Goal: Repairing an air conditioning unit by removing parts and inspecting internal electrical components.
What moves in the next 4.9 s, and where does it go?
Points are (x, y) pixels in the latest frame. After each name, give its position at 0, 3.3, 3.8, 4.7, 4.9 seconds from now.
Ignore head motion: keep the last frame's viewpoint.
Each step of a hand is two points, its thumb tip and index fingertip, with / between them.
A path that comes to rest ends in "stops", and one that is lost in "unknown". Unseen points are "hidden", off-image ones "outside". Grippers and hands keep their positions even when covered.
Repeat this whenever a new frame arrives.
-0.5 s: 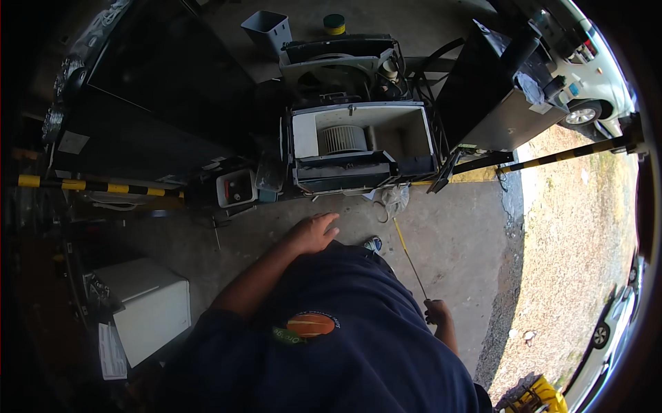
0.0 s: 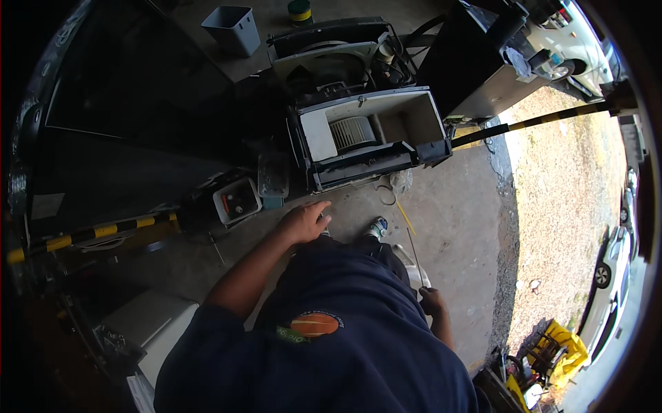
long screwdriver with black and yellow handle: (421, 277) hidden hidden hidden (573, 73)
left hand: (327, 220)/(328, 206) (420, 274)/(419, 279) (431, 261)/(431, 269) (435, 259)/(425, 261) (423, 254)/(418, 253)

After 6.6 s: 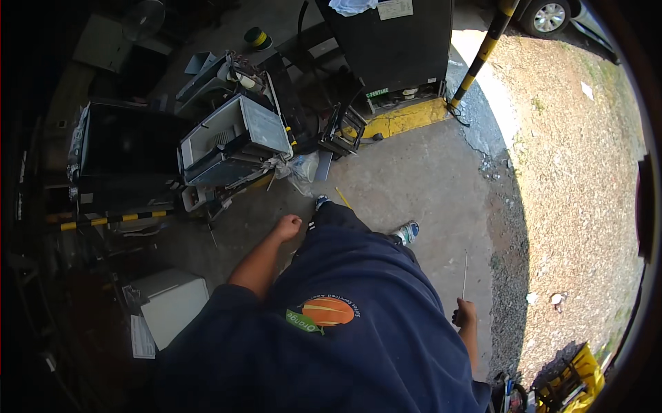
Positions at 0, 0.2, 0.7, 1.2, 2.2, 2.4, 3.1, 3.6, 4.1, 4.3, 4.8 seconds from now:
long screwdriver with black and yellow handle: (463, 292) (446, 265) (376, 199) (343, 177) (293, 145) stops
left hand: (298, 221)/(298, 220) (302, 215)/(301, 215) (269, 232)/(270, 231) (298, 249)/(298, 244) (283, 170)/(286, 172) (280, 169)/(286, 170) (290, 171)/(295, 169) stops
right hand: (460, 298)/(456, 302) (448, 279)/(446, 281) (392, 224)/(394, 219) (319, 170)/(321, 166) (298, 178)/(301, 178) (302, 178)/(304, 177) (295, 172)/(297, 169) (299, 170)/(301, 174) (298, 170)/(301, 168) (297, 170)/(300, 167) (304, 168)/(306, 171)

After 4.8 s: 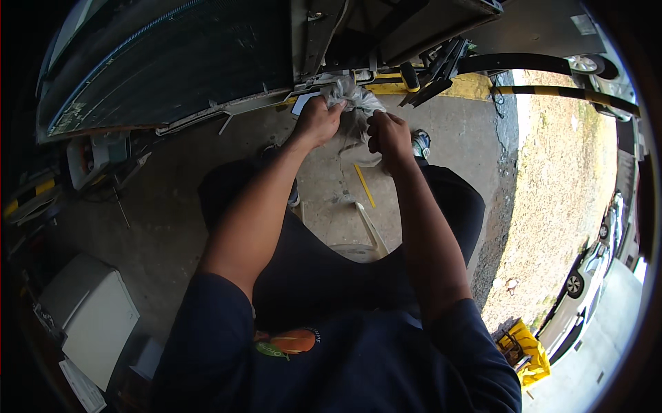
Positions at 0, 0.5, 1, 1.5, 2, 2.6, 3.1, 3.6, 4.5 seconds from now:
right hand: (373, 112)/(373, 118) (365, 105)/(360, 107) (364, 108)/(364, 110) (369, 106)/(369, 112) (355, 115)/(360, 114) (360, 120)/(360, 117) (377, 119)/(379, 118) (367, 104)/(367, 103) (358, 119)/(364, 123)

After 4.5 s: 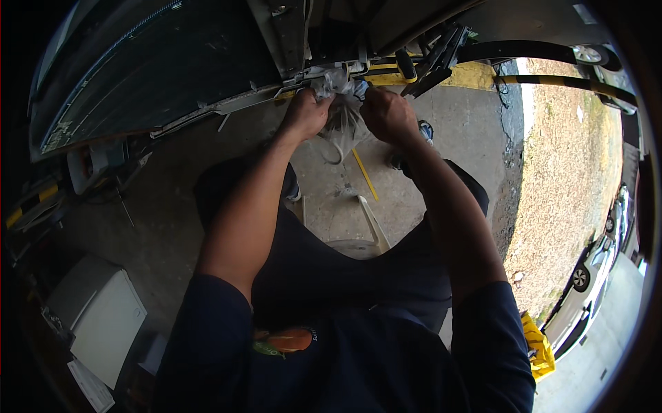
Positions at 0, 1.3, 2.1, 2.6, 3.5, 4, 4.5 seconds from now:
clear plastic bag: (341, 103) (351, 118) (361, 131) (331, 107) (331, 120) (334, 138) (323, 132)
left hand: (329, 96)/(329, 96) (343, 182)/(335, 161) (338, 119)/(314, 113) (295, 115)/(295, 124) (307, 107)/(309, 95) (295, 104)/(298, 96) (290, 104)/(300, 104)
right hand: (353, 114)/(360, 117) (351, 144)/(355, 148) (384, 189)/(377, 198) (382, 113)/(385, 118) (362, 84)/(358, 75) (359, 81)/(351, 81) (360, 120)/(361, 118)

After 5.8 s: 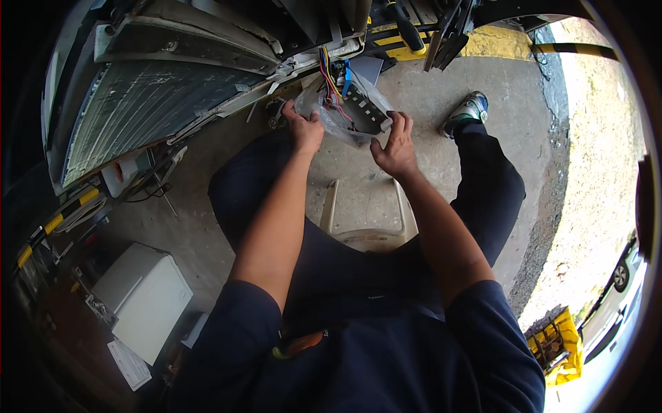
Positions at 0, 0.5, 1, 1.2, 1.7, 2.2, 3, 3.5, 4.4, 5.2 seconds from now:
clear plastic bag: (339, 119) (359, 117) (334, 110) (308, 115) (335, 155) (338, 139) (359, 165) stops
metal electrical control box: (358, 106) (351, 121) (358, 114) (365, 121) (411, 142) (428, 129) (418, 140) (405, 129) (395, 115) (387, 133)
circuit board in blue holder with wires: (338, 78) (338, 78) (338, 78) (338, 78) (338, 78) (338, 78) (338, 78) (338, 78) (330, 102) (333, 119)
left hand: (315, 111)/(297, 104) (333, 137)/(331, 131) (333, 148)/(331, 145) (324, 149)/(322, 148) (319, 166)/(318, 166) (329, 125)/(322, 110) (311, 97)/(329, 97) (330, 113)/(344, 116) (310, 97)/(329, 97) (316, 105)/(344, 114)
right hand: (376, 139)/(389, 109) (372, 168)/(371, 150) (372, 129)/(375, 119) (389, 129)/(387, 126) (450, 144)/(444, 145) (475, 125)/(471, 127) (462, 131)/(459, 134) (442, 115)/(442, 123) (424, 99)/(425, 106) (377, 80)/(382, 95)

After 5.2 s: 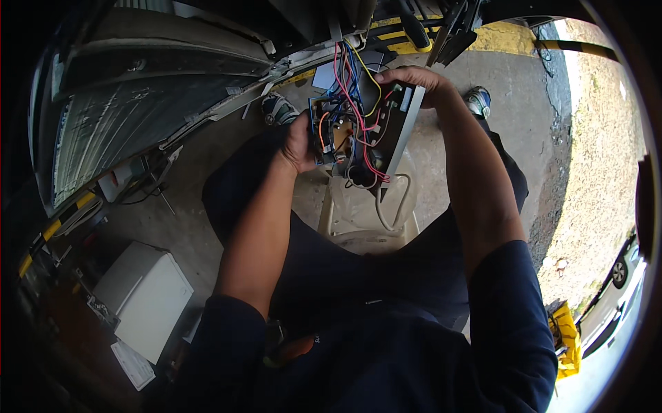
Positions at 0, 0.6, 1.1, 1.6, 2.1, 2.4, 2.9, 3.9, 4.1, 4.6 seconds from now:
clear plastic bag: (372, 196) (372, 196) (372, 196) (372, 196) (372, 196) (372, 196) (420, 146) (463, 114) (445, 101) (429, 126)
metal electrical control box: (388, 134) (379, 130) (358, 138) (350, 122) (352, 130) (348, 132) (375, 149) (440, 129) (437, 119) (443, 118)
circuit board in blue holder with wires: (332, 129) (328, 161) (302, 193) (325, 148) (330, 163) (324, 168) (379, 270) (514, 277) (518, 253) (528, 246)
left hand: (313, 105)/(344, 114) (322, 113)/(354, 116) (311, 158)/(322, 145) (329, 262)/(364, 246) (304, 135)/(336, 120) (311, 143)/(335, 132) (338, 136)/(375, 125) (379, 103)/(454, 97) (386, 96)/(448, 86) (405, 95)/(448, 87)
right hand: (378, 78)/(383, 94) (409, 98)/(376, 104) (388, 92)/(346, 101) (394, 82)/(343, 81) (390, 78)/(342, 84) (382, 78)/(336, 89) (467, 151)/(463, 148) (507, 164)/(496, 164) (461, 167)/(464, 159) (442, 194)/(442, 190)

